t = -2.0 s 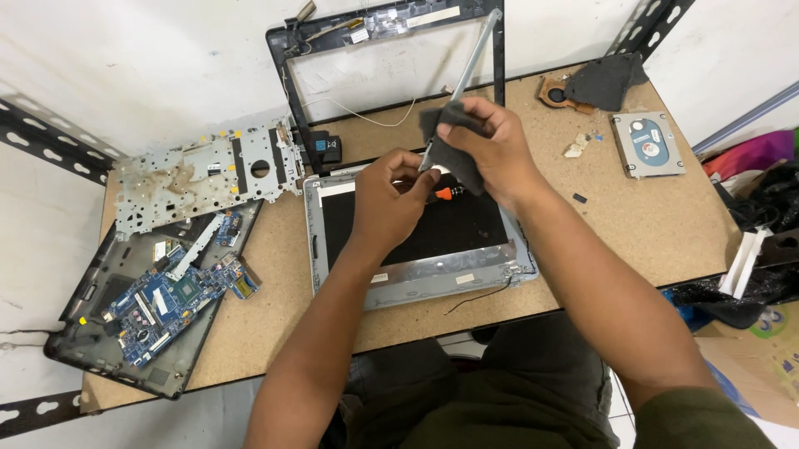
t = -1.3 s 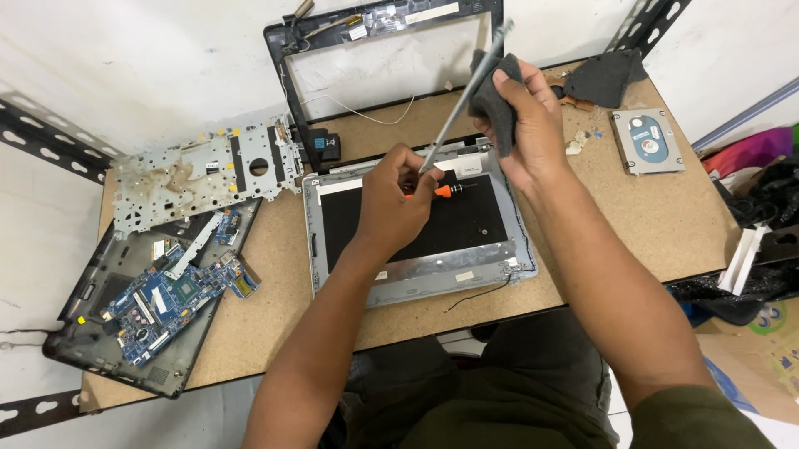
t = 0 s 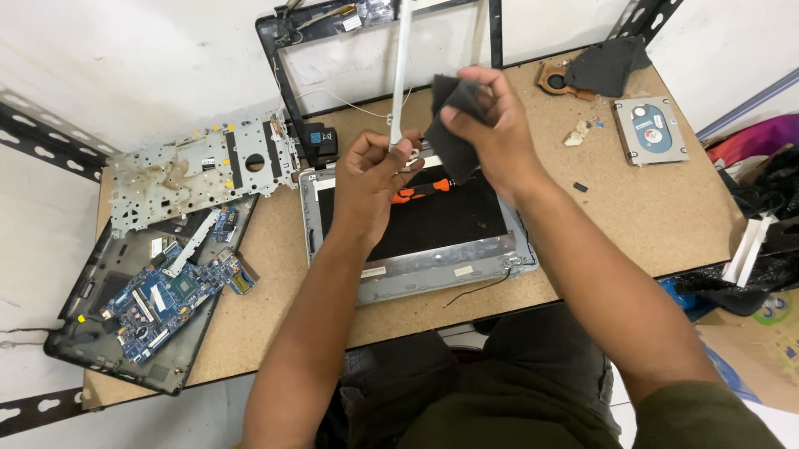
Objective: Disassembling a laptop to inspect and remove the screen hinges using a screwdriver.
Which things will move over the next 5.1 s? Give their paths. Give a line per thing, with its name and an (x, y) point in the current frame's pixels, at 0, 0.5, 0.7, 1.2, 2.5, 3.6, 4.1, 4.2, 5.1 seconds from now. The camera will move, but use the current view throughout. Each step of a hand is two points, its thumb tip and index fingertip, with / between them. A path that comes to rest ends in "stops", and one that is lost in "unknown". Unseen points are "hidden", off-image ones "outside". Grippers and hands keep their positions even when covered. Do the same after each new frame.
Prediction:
long silver metal hinge bracket: (401, 77) (384, 75) (388, 76) (415, 80) (372, 82) (389, 80) (388, 77) (389, 77) (371, 75)
dark gray foam sheet: (454, 125) (444, 123) (429, 149) (432, 174) (454, 125) (464, 103) (459, 97) (463, 95) (467, 121)
left hand: (407, 144)/(391, 155) (403, 141)/(386, 151) (404, 142)/(392, 154) (421, 144)/(422, 149) (406, 141)/(403, 135) (415, 146)/(411, 139) (414, 146)/(410, 140) (415, 145)/(411, 139) (396, 138)/(396, 134)
right hand: (445, 114)/(458, 84) (453, 107)/(457, 57) (427, 142)/(420, 85) (409, 157)/(409, 139) (451, 104)/(455, 78) (460, 111)/(481, 59) (452, 110)/(468, 66) (451, 108)/(463, 71) (474, 105)/(460, 90)

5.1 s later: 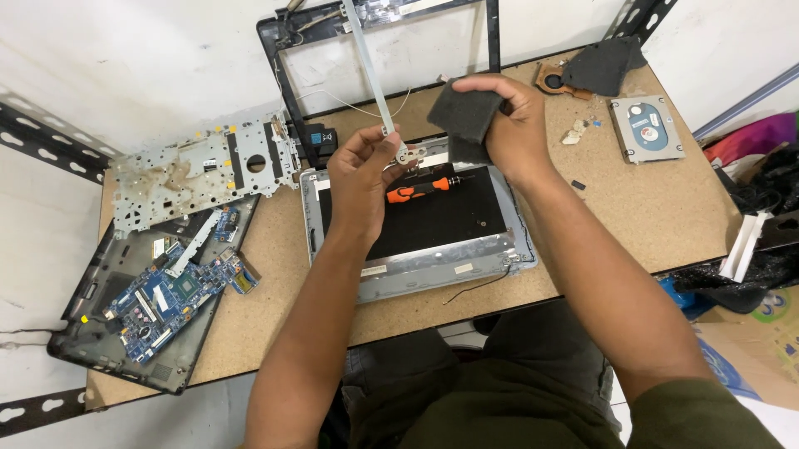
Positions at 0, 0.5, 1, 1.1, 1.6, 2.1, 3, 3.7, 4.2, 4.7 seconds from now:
long silver metal hinge bracket: (371, 75) (371, 73) (370, 73) (370, 73) (373, 74) (377, 74) (402, 75) (444, 86) (431, 77) (453, 89)
dark gray foam sheet: (466, 120) (453, 114) (468, 120) (466, 120) (454, 132) (444, 124) (445, 126) (452, 119) (435, 122) (442, 130)
left hand: (396, 137)/(396, 133) (394, 137)/(393, 137) (395, 136)/(393, 134) (394, 136)/(392, 135) (396, 137)/(393, 137) (399, 138)/(395, 138) (413, 144)/(409, 146) (424, 151)/(426, 152) (422, 145)/(423, 146) (437, 154)/(437, 159)
right hand: (473, 104)/(459, 89) (462, 119)/(457, 76) (459, 109)/(454, 88) (459, 111)/(454, 88) (461, 99)/(444, 104) (485, 95)/(433, 99) (450, 109)/(446, 88) (442, 122)/(444, 93) (461, 101)/(433, 104) (445, 109)/(441, 102)

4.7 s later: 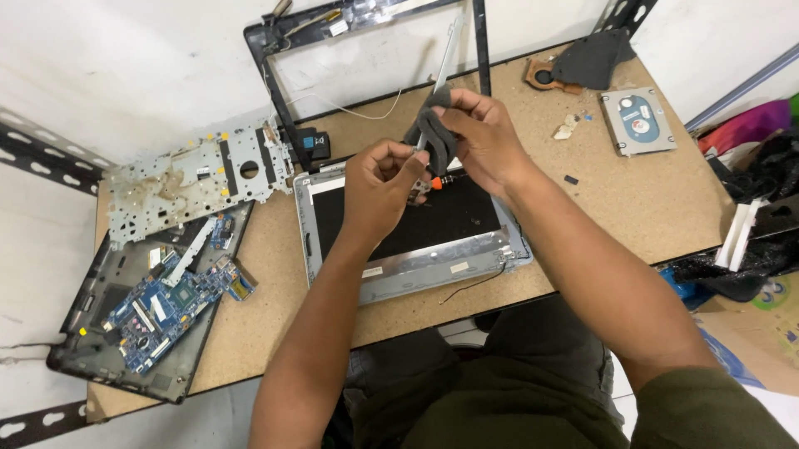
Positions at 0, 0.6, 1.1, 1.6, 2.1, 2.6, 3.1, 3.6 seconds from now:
long silver metal hinge bracket: (439, 90) (446, 116) (475, 121) (431, 89) (402, 83) (418, 91) (468, 118) (422, 90)
dark gray foam sheet: (432, 131) (471, 93) (496, 83) (463, 96) (421, 135) (429, 137) (478, 90) (476, 93)
left hand: (427, 155)/(427, 160) (416, 150)/(419, 175) (440, 183)/(454, 197) (430, 162)/(431, 175) (407, 151)/(418, 155) (421, 159)/(423, 173) (450, 179)/(450, 191) (424, 154)/(429, 156)
right hand: (433, 110)/(430, 103) (477, 75)/(472, 70) (508, 79)/(499, 54) (468, 89)/(469, 81) (416, 134)/(420, 107) (425, 129)/(432, 111) (485, 67)/(491, 59) (487, 70)/(486, 67)

